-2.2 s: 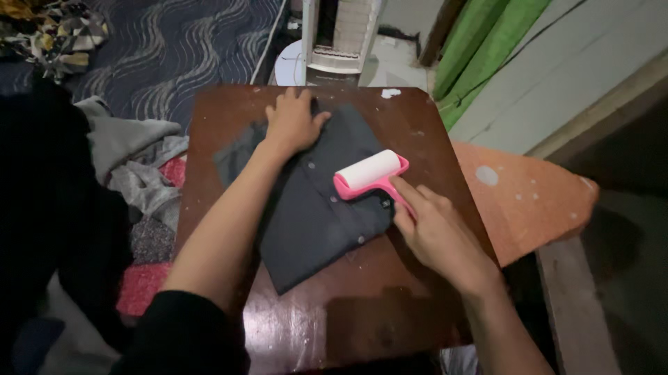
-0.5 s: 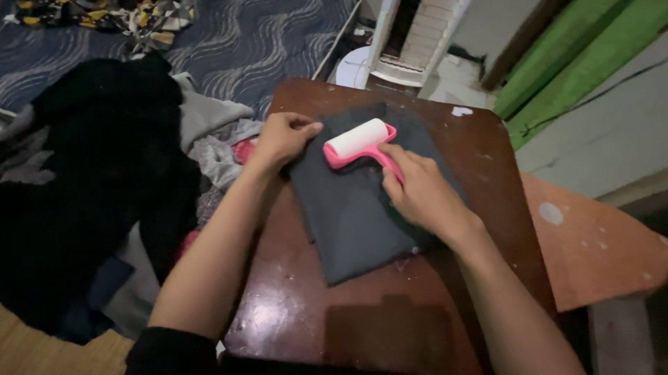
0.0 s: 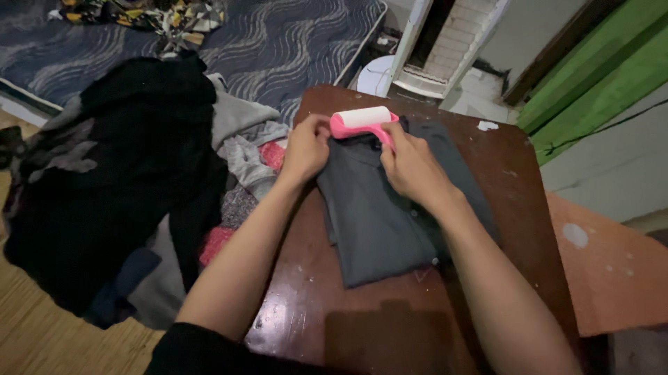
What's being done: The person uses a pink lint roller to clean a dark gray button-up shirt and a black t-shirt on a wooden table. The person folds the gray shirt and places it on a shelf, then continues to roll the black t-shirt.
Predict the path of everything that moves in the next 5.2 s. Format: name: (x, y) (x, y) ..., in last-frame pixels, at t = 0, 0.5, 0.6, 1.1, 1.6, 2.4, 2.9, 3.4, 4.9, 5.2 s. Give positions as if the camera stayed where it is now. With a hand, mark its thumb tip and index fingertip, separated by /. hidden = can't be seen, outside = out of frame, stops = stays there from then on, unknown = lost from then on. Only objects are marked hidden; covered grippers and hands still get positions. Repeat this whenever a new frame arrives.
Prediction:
pink lint roller: (367, 126) (379, 174) (374, 191) (351, 161) (355, 165) (354, 161) (387, 220) (450, 203) (504, 165) (504, 165)
dark gray button-up shirt: (391, 203) (389, 194) (390, 186) (391, 177) (394, 186) (394, 172) (386, 167) (393, 176) (397, 187) (398, 192)
left hand: (321, 131)/(327, 121) (317, 135)/(301, 130) (318, 144)/(300, 139) (309, 136)/(305, 127) (318, 130)/(299, 130) (314, 120)/(306, 113) (307, 116)/(299, 111) (398, 183)/(413, 161) (398, 239)/(417, 209) (372, 172)/(375, 149)
right hand: (384, 145)/(384, 126) (403, 191)/(398, 168) (399, 211)/(392, 187) (365, 188)/(361, 163) (365, 192)/(362, 164) (364, 187)/(365, 164) (416, 260)/(406, 224) (493, 239)/(492, 209) (510, 194)/(549, 177) (487, 195)/(523, 172)

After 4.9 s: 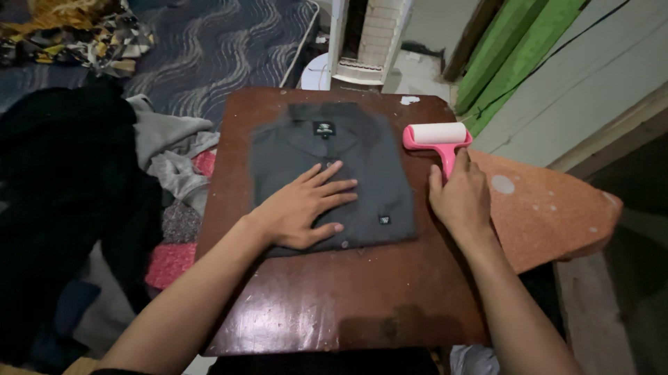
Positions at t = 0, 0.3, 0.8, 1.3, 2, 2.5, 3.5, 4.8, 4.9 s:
pink lint roller: (440, 143) (438, 143) (464, 160) stops
dark gray button-up shirt: (330, 179) (331, 184) (334, 187) (330, 192) (545, 178) outside outside outside outside
left hand: (336, 227)/(351, 196) (303, 168)/(302, 146) (276, 177)/(251, 153) (272, 186)/(263, 143) (434, 138)/(471, 77) (565, 163)/(614, 119) outside outside outside
right hand: (434, 168)/(463, 147) (410, 172)/(437, 146) (386, 178)/(399, 151) (382, 189)/(386, 149) (614, 205)/(647, 145) outside outside outside outside

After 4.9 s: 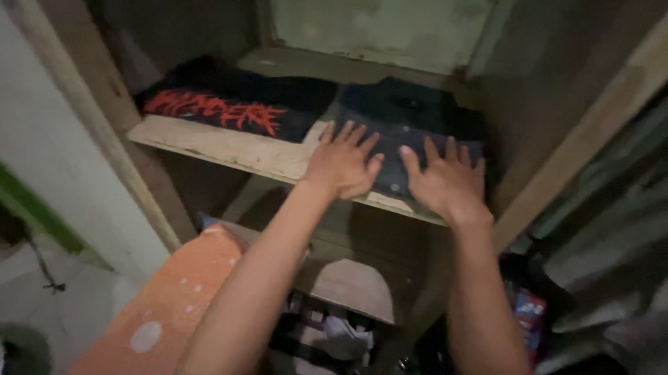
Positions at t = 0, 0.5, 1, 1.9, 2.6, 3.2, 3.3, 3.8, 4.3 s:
left hand: (381, 159)/(375, 134) (381, 166)/(371, 135) (382, 160)/(381, 130) (331, 174)/(317, 127) outside unknown
right hand: (405, 152)/(429, 138) (417, 148)/(432, 132) (420, 159)/(432, 139) (363, 169)/(370, 144) (106, 288)/(95, 253) outside unknown

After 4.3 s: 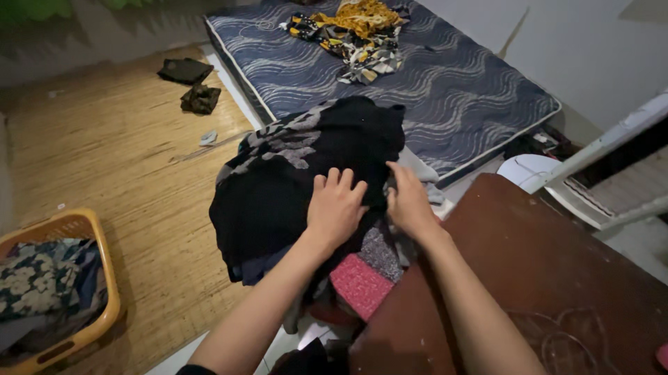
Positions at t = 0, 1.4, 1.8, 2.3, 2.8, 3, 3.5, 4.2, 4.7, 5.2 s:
pink lint roller: (663, 357) (663, 357) (663, 357) (663, 357) (663, 357) (663, 357) (663, 357) (663, 357) (663, 357) outside
black t-shirt: (303, 177) (307, 163) (312, 155) (329, 172) (402, 227) (488, 257) outside (594, 308) (563, 289) (592, 307)
left hand: (365, 211)/(359, 191) (258, 134)/(236, 132) (242, 117)/(207, 86) (254, 114)/(223, 85) (328, 100)/(290, 64) (435, 113)/(378, 68) (582, 213)/(537, 174) (520, 165)/(508, 159) (532, 185)/(526, 166) (610, 274)/(610, 261)
right hand: (392, 189)/(390, 162) (392, 125)/(388, 123) (404, 139)/(395, 128) (420, 158)/(411, 141) (506, 187)/(479, 182) (609, 251)/(569, 223) outside outside (659, 271)/outside outside

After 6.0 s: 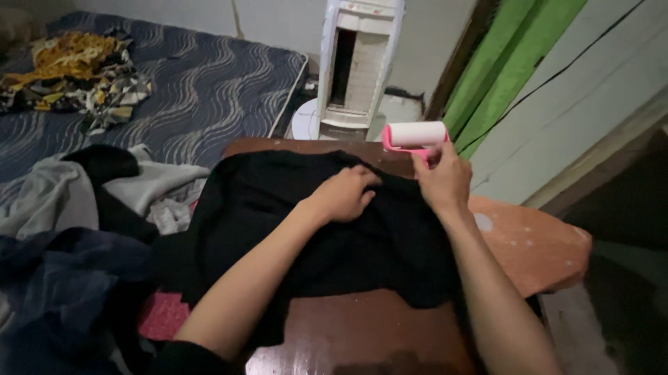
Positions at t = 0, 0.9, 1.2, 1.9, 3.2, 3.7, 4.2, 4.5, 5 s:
pink lint roller: (417, 141) (307, 173) (307, 182) (361, 166) stops
black t-shirt: (324, 234) (330, 233) (327, 235) (318, 221) (357, 215) (355, 218) (351, 222) (352, 219) (370, 224)
left hand: (371, 195)/(377, 184) (244, 191)/(222, 171) (247, 194)/(220, 175) (232, 219)/(218, 203) (341, 239)/(330, 220) (293, 185)/(284, 179) (308, 197)/(288, 186) (347, 249)/(335, 236) (238, 172)/(253, 177)
right hand: (415, 154)/(430, 158) (318, 176)/(324, 164) (314, 187)/(322, 171) (391, 208)/(390, 195) (388, 241)/(388, 217) (403, 236)/(392, 226) (383, 270)/(373, 242) (377, 273)/(366, 260) (450, 259)/(434, 251)

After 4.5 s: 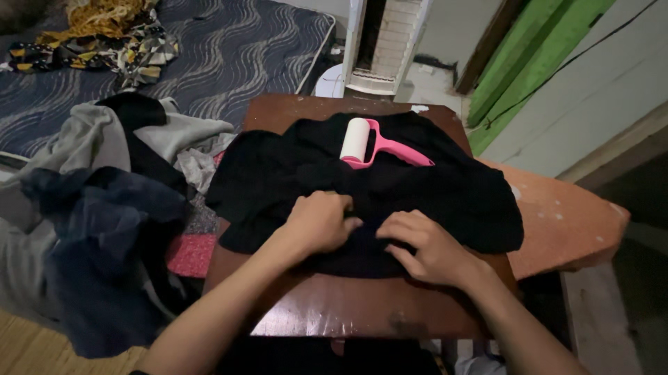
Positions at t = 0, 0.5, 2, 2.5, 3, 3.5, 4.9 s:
black t-shirt: (365, 193) (384, 199) (353, 221) (328, 218) (309, 202) (325, 203) (317, 195)
left hand: (359, 223)/(347, 210) (250, 140)/(265, 145) (269, 221)/(254, 207) (247, 232)/(204, 232) (225, 244)/(212, 228) (232, 194)/(215, 184) (240, 170)/(229, 150)
right hand: (389, 249)/(379, 235) (466, 238)/(450, 230) (336, 187)/(331, 180) (273, 118)/(272, 113) (282, 89)/(291, 82) (252, 128)/(249, 117) (275, 103)/(272, 83)

